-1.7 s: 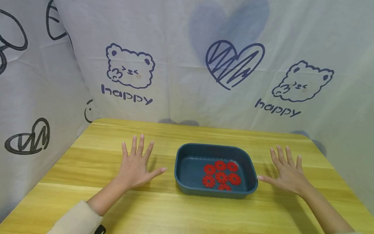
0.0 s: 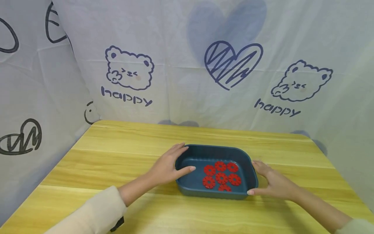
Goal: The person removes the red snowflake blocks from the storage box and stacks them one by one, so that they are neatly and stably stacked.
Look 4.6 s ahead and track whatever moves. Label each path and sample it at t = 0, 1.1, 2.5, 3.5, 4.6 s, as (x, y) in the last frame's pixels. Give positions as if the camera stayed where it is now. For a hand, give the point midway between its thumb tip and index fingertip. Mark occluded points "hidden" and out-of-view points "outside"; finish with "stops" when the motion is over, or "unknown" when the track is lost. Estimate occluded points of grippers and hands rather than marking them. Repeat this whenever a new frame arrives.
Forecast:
red snowflake block: (210, 170) (210, 170) (210, 168) (209, 169) (202, 162)
left hand: (190, 155) (206, 160) (206, 166) (205, 166) (199, 160)

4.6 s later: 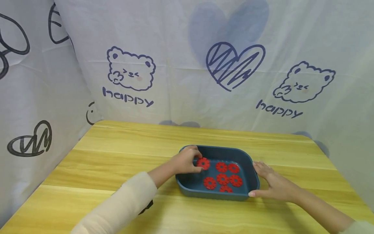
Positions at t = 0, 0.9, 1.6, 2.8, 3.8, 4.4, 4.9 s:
red snowflake block: (203, 164) (188, 163) (169, 162) (154, 172) stops
left hand: (201, 161) (186, 162) (168, 161) (154, 171) (176, 150) (203, 157) (214, 165)

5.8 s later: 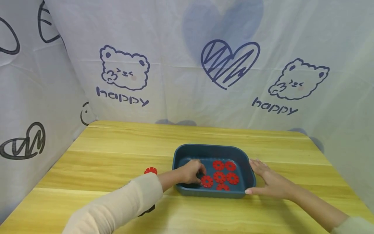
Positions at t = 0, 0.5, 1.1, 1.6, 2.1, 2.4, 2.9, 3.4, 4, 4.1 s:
red snowflake block: (207, 181) (207, 181) (205, 170) (198, 166) (186, 164) (178, 166) (159, 166) (150, 171) stops
left hand: (202, 176) (202, 176) (201, 167) (193, 164) (182, 163) (174, 164) (156, 166) (149, 169) stops

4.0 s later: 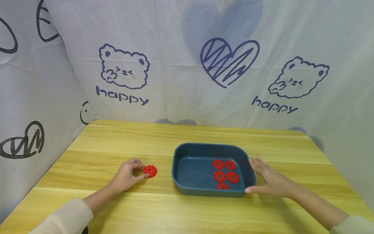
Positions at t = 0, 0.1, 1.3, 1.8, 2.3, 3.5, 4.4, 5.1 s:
left hand: (148, 170) (148, 170) (148, 169) (148, 169) (148, 169) (178, 144) (207, 153) (217, 158)

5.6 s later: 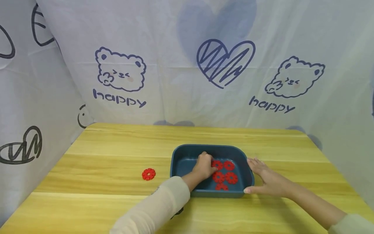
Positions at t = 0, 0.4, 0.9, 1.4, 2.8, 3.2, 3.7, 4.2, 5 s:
red snowflake block: (217, 165) (217, 165) (217, 163) (215, 159) (188, 159) (178, 158) (161, 160) (150, 167) (148, 173)
left hand: (213, 164) (211, 166) (212, 161) (211, 157) (185, 158) (175, 159) (159, 161) (149, 167) (147, 172)

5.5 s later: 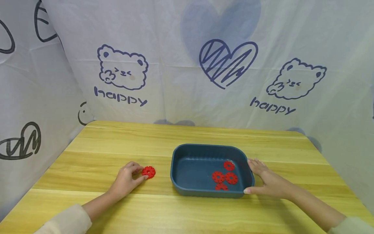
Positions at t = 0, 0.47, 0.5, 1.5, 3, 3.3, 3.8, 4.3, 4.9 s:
left hand: (147, 171) (147, 171) (147, 171) (165, 144) (212, 157) (216, 161) (216, 171) (215, 174) (215, 174)

